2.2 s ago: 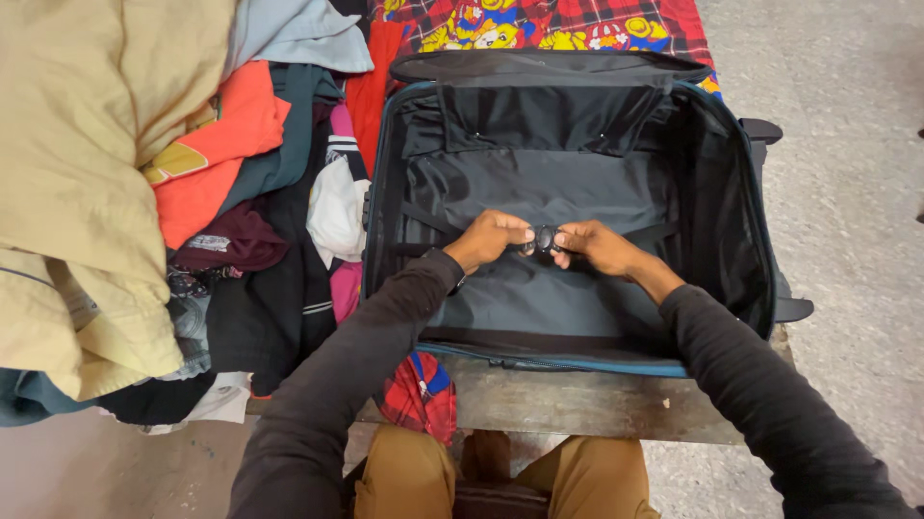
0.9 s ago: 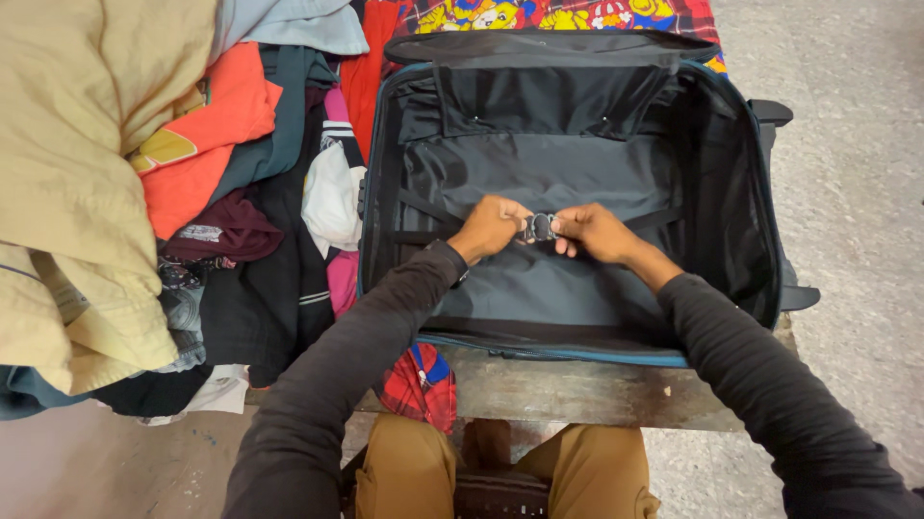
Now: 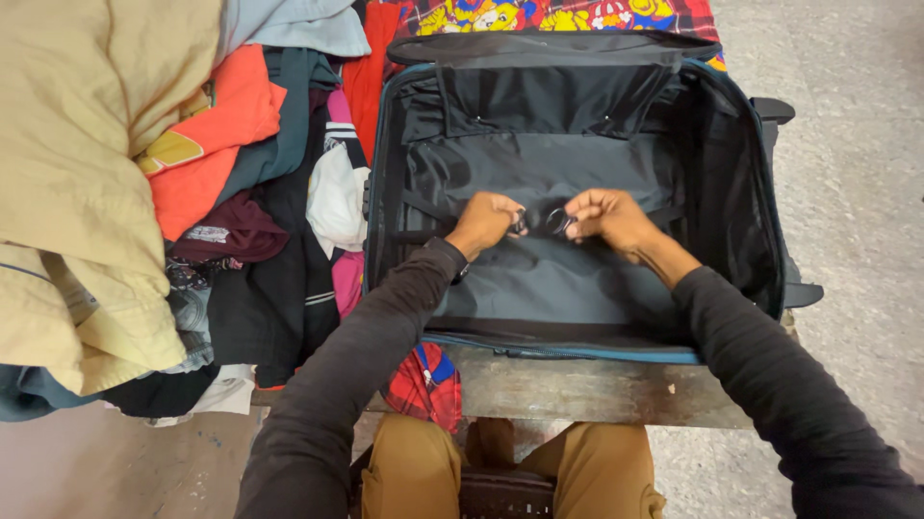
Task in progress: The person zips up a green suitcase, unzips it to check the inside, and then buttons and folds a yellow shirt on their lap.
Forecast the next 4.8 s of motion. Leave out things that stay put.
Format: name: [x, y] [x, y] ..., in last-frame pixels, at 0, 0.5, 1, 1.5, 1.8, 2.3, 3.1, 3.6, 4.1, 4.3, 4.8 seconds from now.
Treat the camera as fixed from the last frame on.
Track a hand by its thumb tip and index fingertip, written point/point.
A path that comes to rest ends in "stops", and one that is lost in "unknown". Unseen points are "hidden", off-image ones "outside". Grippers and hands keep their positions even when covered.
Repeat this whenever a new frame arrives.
green suitcase: [572, 209] [572, 209] [572, 209] [572, 209] [572, 209] [572, 209] [572, 209] [572, 209] [587, 215] [587, 217] [600, 220]
black suitcase straps with buckle: [543, 222] [545, 229] [551, 238] [550, 233] [552, 233] [551, 228] [545, 233] [531, 274] stops
left hand: [516, 214]/[525, 215] [528, 222]/[539, 222] [535, 226]/[546, 222] [529, 225]/[541, 223] [528, 222]/[542, 219] [533, 238]/[536, 209] [530, 247]/[530, 219] [499, 340]/[489, 292] [459, 300]/[463, 282] [458, 298]/[464, 285] [410, 309]/[393, 273]
right hand: [574, 226]/[567, 210] [562, 230]/[559, 224] [561, 233]/[554, 228] [564, 230]/[559, 226] [568, 230]/[562, 227] [579, 230]/[581, 215] [590, 221]/[598, 195] [675, 359]/[706, 317] [689, 297]/[710, 285] [694, 300]/[716, 289] [716, 298]/[732, 295]

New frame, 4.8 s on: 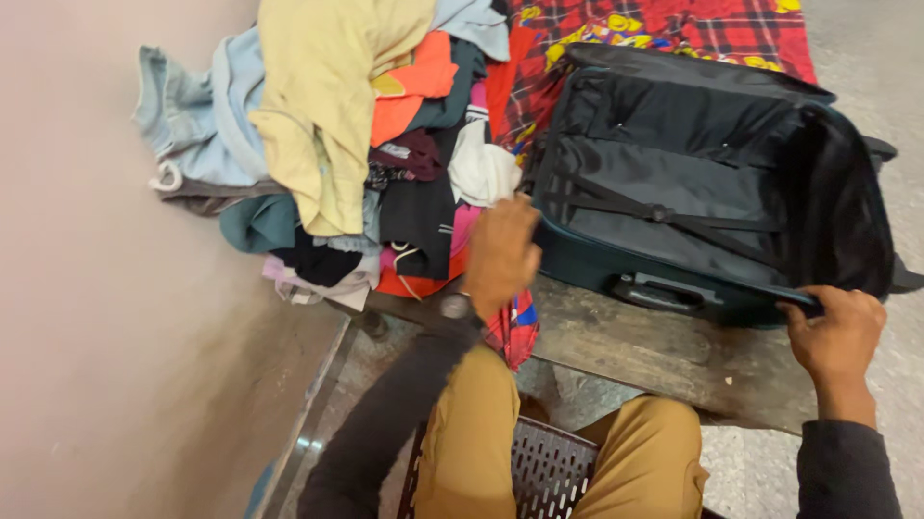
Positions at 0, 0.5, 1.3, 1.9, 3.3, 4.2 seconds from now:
green suitcase: [705, 193] [687, 188] [689, 177] stops
yellow button-up shirt: [323, 87] [312, 87] [562, 274] [741, 410] [635, 317] [612, 331]
left hand: [528, 248]/[525, 213] [328, 130]/[281, 104] [612, 380]/[622, 357] [601, 504]/[639, 496] [515, 290]/[497, 285] [465, 253]/[459, 259]
right hand: [785, 304]/[801, 302] [727, 308]/[764, 287] [641, 316]/[659, 301] [688, 340]/[692, 337] [747, 338]/[769, 328] [714, 348]/[722, 341]

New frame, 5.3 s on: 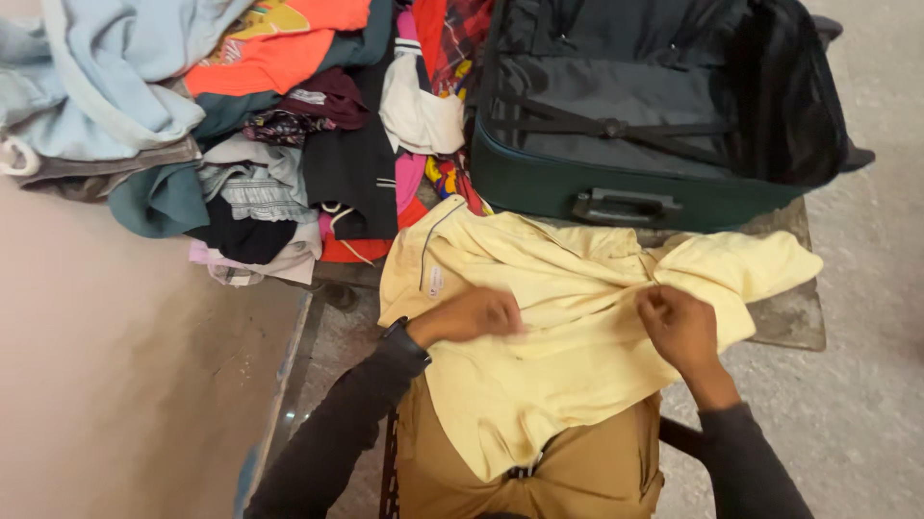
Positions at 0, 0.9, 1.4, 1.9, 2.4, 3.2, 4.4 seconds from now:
yellow button-up shirt: [563, 320] [574, 318] [581, 310] [573, 320] [569, 319] [573, 331] [580, 330]
left hand: [506, 335]/[506, 333] [464, 252]/[458, 244] [480, 275]/[481, 259] [467, 273]/[473, 252] [434, 244]/[431, 232] [462, 324]/[466, 316] [503, 321]/[507, 308]
right hand: [636, 304]/[641, 299] [750, 238]/[747, 241] [716, 251]/[746, 235] [590, 280]/[598, 269] [569, 314]/[578, 299] [531, 321]/[535, 290] [540, 313]/[536, 311]

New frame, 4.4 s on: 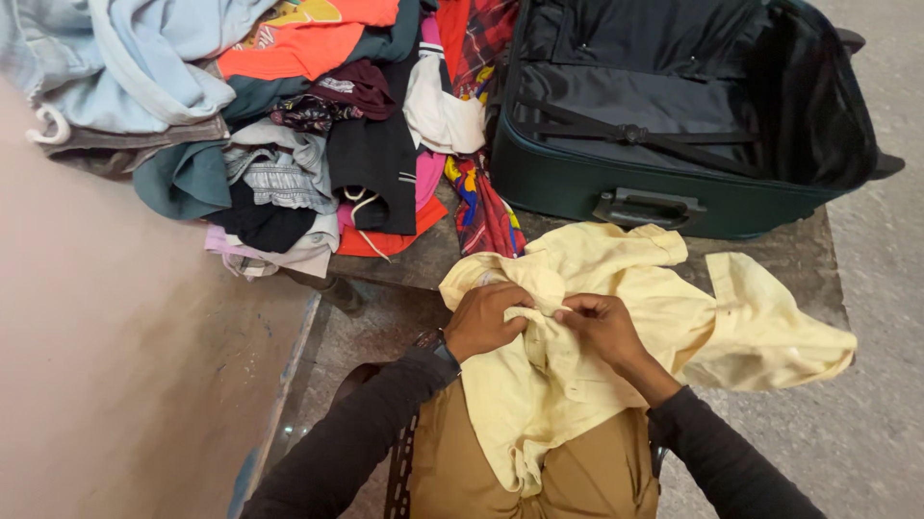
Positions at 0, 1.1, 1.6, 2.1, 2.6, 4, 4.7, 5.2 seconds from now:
left hand: [523, 319]/[527, 305] [528, 316]/[534, 306] [543, 315]/[541, 303] stops

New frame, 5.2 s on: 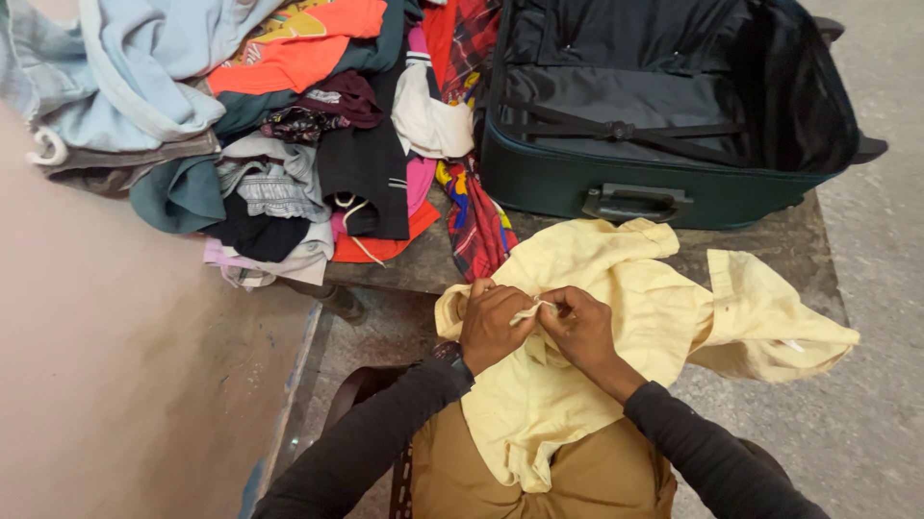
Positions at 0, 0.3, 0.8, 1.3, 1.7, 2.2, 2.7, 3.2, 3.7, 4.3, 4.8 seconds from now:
yellow button-up shirt: [592, 330] [591, 330] [588, 336] [602, 346] [601, 343] [593, 348] [592, 343] [588, 340] stops
left hand: [535, 312]/[531, 305] [530, 310]/[535, 298] [518, 296]/[515, 285] [522, 304]/[518, 290] [538, 316]/[538, 290] [535, 319]/[533, 309] [535, 308]/[531, 304] [538, 312]/[537, 305] [538, 305]/[533, 300] stops
right hand: [542, 306]/[545, 298] [541, 311]/[545, 299] [534, 323]/[541, 287] [563, 302]/[561, 306] [557, 307]/[554, 309] [551, 312]/[546, 309] stops

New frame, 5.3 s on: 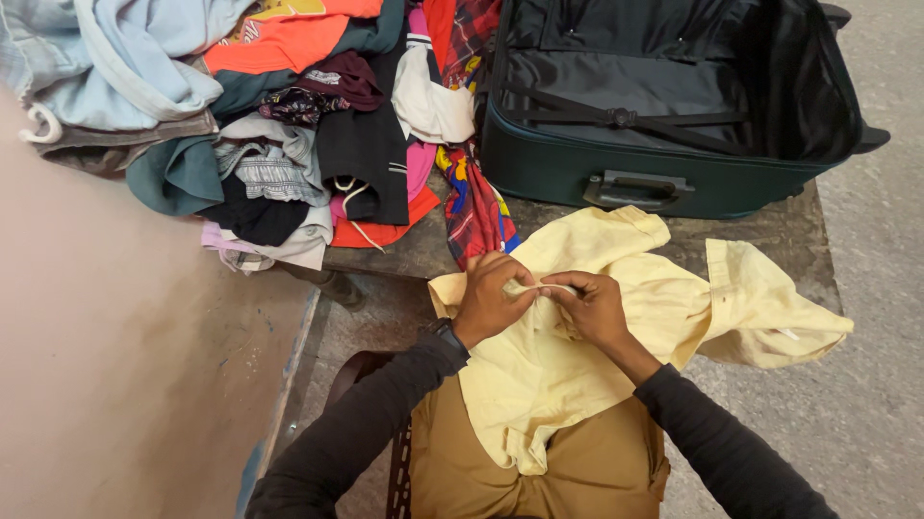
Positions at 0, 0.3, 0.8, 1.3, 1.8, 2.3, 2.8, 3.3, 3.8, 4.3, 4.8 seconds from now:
yellow button-up shirt: [586, 319] [585, 316] [588, 320] [586, 326] [577, 316] [559, 305] [560, 314] [557, 311] [550, 311] stops
left hand: [535, 293]/[529, 283] [533, 291]/[535, 276] [540, 294]/[542, 283] [503, 258]/[508, 249] [472, 232]/[469, 232] [453, 225]/[452, 222] [516, 277]/[512, 262] [526, 291]/[521, 283] [524, 283]/[523, 278] [527, 290]/[525, 285] [529, 295]/[525, 291]
right hand: [548, 290]/[544, 282] [545, 288]/[545, 279] [545, 296]/[553, 286] [556, 297]/[548, 265] [612, 268]/[616, 264] [616, 288]/[621, 284] [562, 285]/[568, 267] [544, 292]/[549, 271] [554, 285]/[563, 262] [562, 278]/[560, 278] [554, 287]/[554, 289]

